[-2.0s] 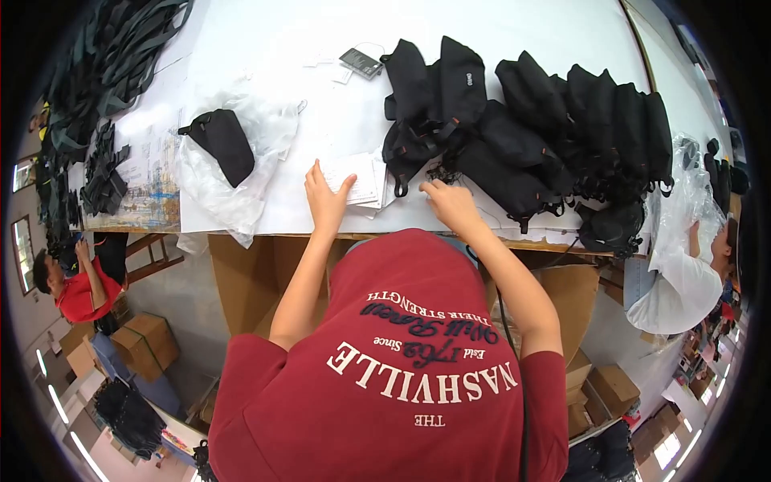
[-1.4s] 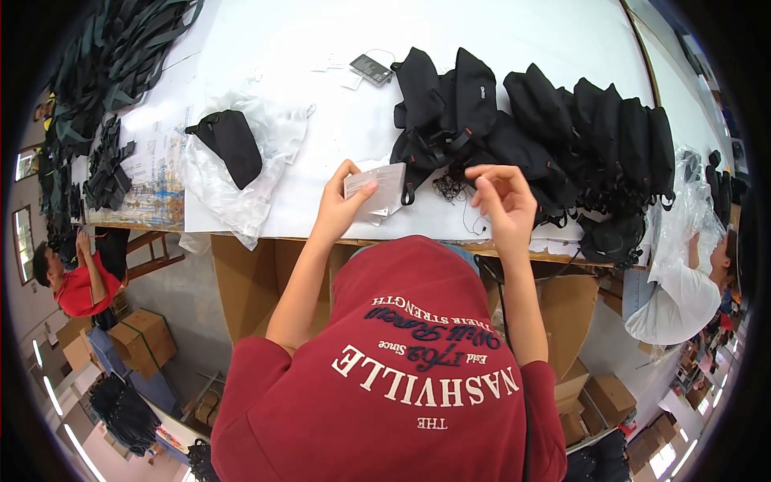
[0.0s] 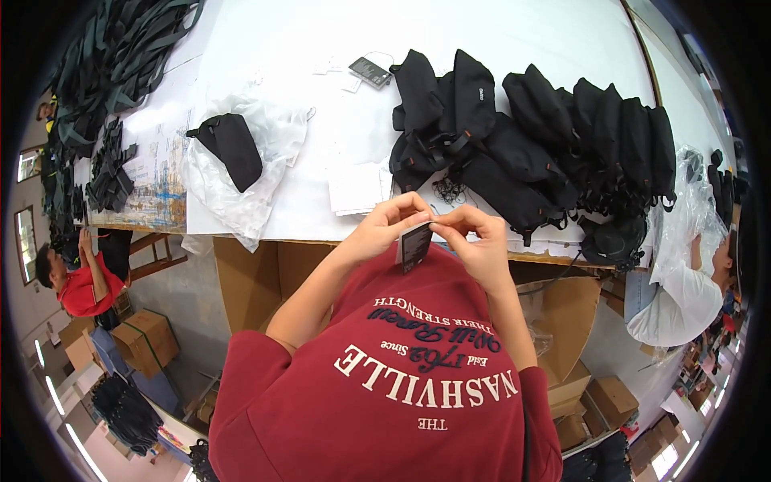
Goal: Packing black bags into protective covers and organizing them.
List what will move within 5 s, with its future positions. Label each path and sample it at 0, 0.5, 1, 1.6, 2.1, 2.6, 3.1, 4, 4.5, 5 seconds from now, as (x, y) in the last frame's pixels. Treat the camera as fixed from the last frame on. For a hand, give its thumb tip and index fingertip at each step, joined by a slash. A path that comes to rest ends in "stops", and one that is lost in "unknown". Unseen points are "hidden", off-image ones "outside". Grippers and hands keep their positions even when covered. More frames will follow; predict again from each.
black zip pouch: (414, 157) (414, 157) (424, 143) (421, 154) (421, 152) (424, 152) (423, 154) (460, 262) (480, 261) (473, 271)
black and white hang tag: (414, 245) (426, 239) hidden hidden (460, 173) (473, 174) (473, 170) (466, 202) (470, 198) (454, 217)
thin black tag string: (431, 223) (432, 200) hidden hidden (442, 200) (453, 208) (448, 214) (529, 246) (541, 240) (538, 242)
left hand: (422, 210)/(427, 221) (431, 180)/(432, 187) (446, 176)/(440, 174) (423, 198)/(424, 192) (433, 202)/(431, 201) (444, 212)/(441, 215) (443, 220)/(438, 220) (445, 247)/(468, 221) (459, 255)/(474, 224) (459, 256)/(465, 239)
right hand: (437, 224)/(440, 224) (433, 208)/(435, 219) (452, 180)/(455, 181) (438, 205)/(440, 198) (458, 206)/(465, 195) (464, 204)/(460, 197) (457, 207)/(455, 194) (563, 234)/(559, 218) (581, 212)/(578, 200) (576, 216)/(575, 199)

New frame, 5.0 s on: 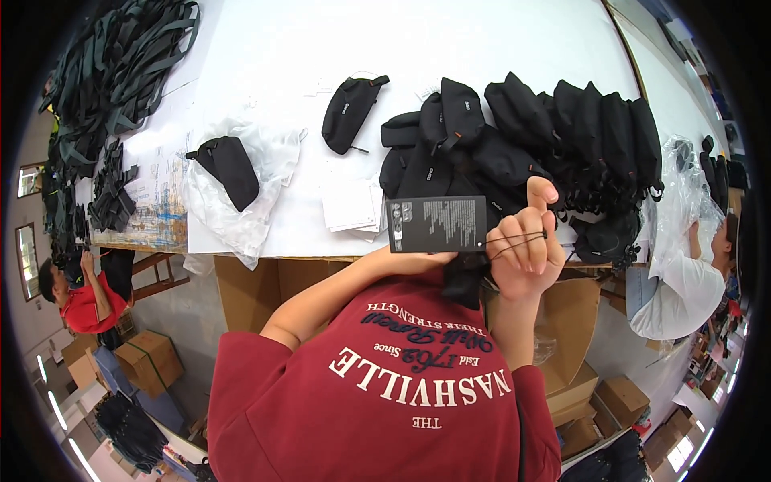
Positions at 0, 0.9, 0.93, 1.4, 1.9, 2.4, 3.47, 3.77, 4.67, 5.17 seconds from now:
black zip pouch: (464, 277) (473, 240) (475, 239) (466, 242) (383, 224) (394, 222) (436, 240) (437, 256) (425, 197) (408, 182)
black and white hang tag: (437, 224) (531, 186) (539, 188) (453, 190) (493, 189) (527, 189) (424, 214) hidden hidden hidden
thin black tag string: (518, 240) (551, 243) (555, 245) (526, 215) (499, 191) (477, 173) hidden hidden hidden hidden
left hand: (450, 264)/(456, 247) (446, 260)/(439, 253) (447, 259)/(440, 252) (435, 274)/(447, 251) (420, 243)/(426, 200) (370, 226)/(379, 213) (407, 249)/(411, 238) (412, 250)/(414, 238) (320, 96)/(318, 94) (384, 177)/(356, 140)
right hand: (553, 211)/(550, 194) (582, 247)/(584, 233) (584, 248)/(585, 236) (492, 236)/(506, 179) (420, 250)/(414, 224) (521, 201)/(520, 199) (442, 230)/(456, 230) (437, 247)/(440, 241) (446, 219)/(449, 210) (431, 213)/(430, 201)

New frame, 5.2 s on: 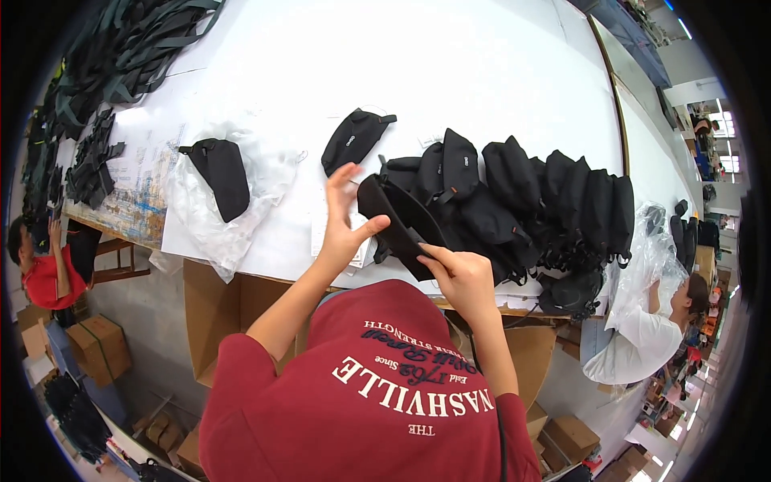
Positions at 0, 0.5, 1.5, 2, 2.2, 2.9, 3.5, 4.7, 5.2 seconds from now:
black zip pouch: (401, 224) (407, 212) (408, 198) (489, 158) stops
black and white hang tag: hidden hidden hidden (351, 242) (351, 242) (351, 242) (352, 240) (403, 290) (406, 300)
thin black tag string: hidden hidden hidden hidden hidden hidden (475, 272) (429, 276) (424, 277)
left hand: (390, 222)/(366, 178) (405, 230)/(404, 209) (394, 200)/(408, 196) (361, 234)/(354, 216) (340, 223)/(314, 200) (331, 223)/(310, 204) (348, 220)/(339, 215) (409, 282)/(408, 277) (404, 270)/(408, 273)
right hand: (425, 261)/(426, 250) (455, 253)/(449, 254) (436, 259)/(444, 249) (433, 269)/(438, 266) (423, 266)/(429, 261) (433, 259)/(436, 257) (475, 254)/(485, 240) (427, 283)/(440, 267) (432, 278)/(435, 276)

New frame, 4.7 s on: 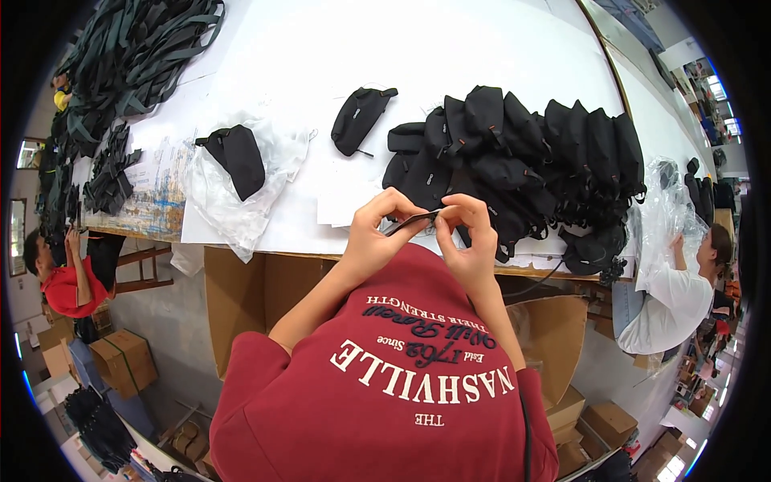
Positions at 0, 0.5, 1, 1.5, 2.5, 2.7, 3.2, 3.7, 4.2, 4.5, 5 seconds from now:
black zip pouch: (426, 181) (426, 181) (426, 181) (426, 181) (431, 202) (431, 206) (422, 208) (421, 208) (424, 223) (429, 222) (441, 232)
black and white hang tag: (412, 222) (419, 238) (412, 249) (441, 211) (434, 237) (432, 243) (437, 257) (439, 257) (426, 249) (435, 257) (424, 244)
thin black tag string: (438, 212) (434, 217) (431, 222) hidden hidden hidden (446, 237) (444, 236) (447, 236) (461, 244) hidden
left hand: (420, 224)/(419, 218) (415, 214)/(419, 219) (421, 223)/(422, 223) (399, 214)/(392, 202) (422, 223)/(421, 220) (412, 208)/(412, 207) (435, 242)/(432, 240) (434, 243)/(430, 242) (417, 236)/(430, 226) (413, 224)/(419, 216) (422, 228)/(427, 220)
right hand: (439, 222)/(447, 199) (443, 220)/(446, 217) (433, 226)/(436, 226) (457, 216)/(453, 218) (436, 236)/(436, 231) (462, 235)/(464, 230) (455, 236)/(453, 233) (451, 234)/(449, 241) (457, 230)/(455, 235) (468, 232)/(466, 236) (466, 243)/(465, 247)

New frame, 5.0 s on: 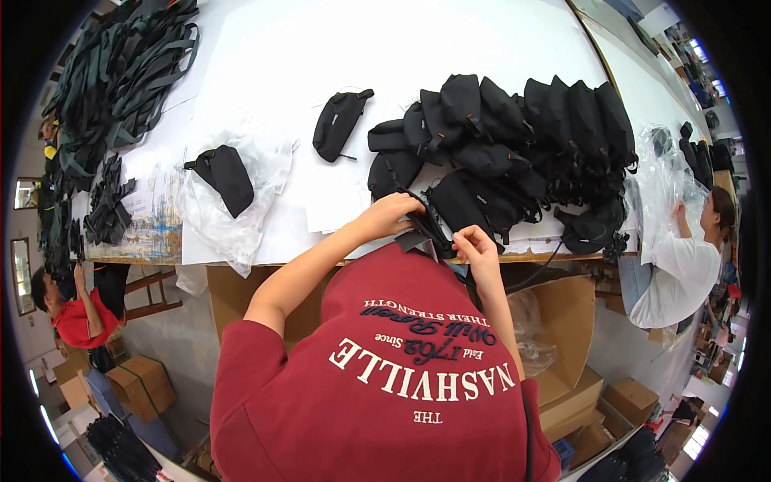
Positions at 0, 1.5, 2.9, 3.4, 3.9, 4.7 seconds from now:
black zip pouch: (430, 227) (381, 219) (422, 223) (476, 212) (473, 211) (444, 183)
black and white hang tag: (413, 241) (524, 194) hidden hidden hidden hidden
left hand: (413, 225)/(417, 217) (368, 225)/(364, 214) (419, 199)/(414, 191) (422, 196)/(427, 187) (258, 147)/(258, 146) (319, 112)/(319, 106)
right hand: (456, 235)/(457, 239) (520, 204)/(518, 201) (446, 223)/(453, 214) (510, 223)/(517, 218) (507, 227)/(514, 221) (469, 208)/(474, 202)

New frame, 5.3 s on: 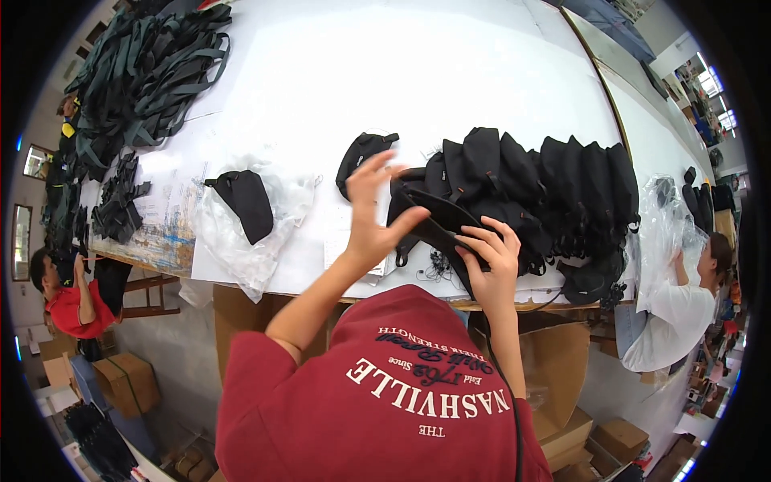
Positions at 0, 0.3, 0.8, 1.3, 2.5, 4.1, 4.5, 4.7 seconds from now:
black zip pouch: (438, 227) (405, 216) (379, 238) (363, 275) (392, 221) (508, 172) stops
left hand: (422, 212)/(397, 173) (406, 219)/(401, 196) (360, 236)/(366, 207) (336, 276)/(344, 274) (385, 197)/(395, 190) (340, 243)/(321, 223) stops
right hand: (462, 250)/(462, 239) (448, 256)/(447, 239) (470, 263)/(469, 251) (463, 289)/(473, 284) (428, 288)/(436, 285) (479, 266)/(476, 267) (475, 266)/(480, 267) (468, 265)/(477, 258)

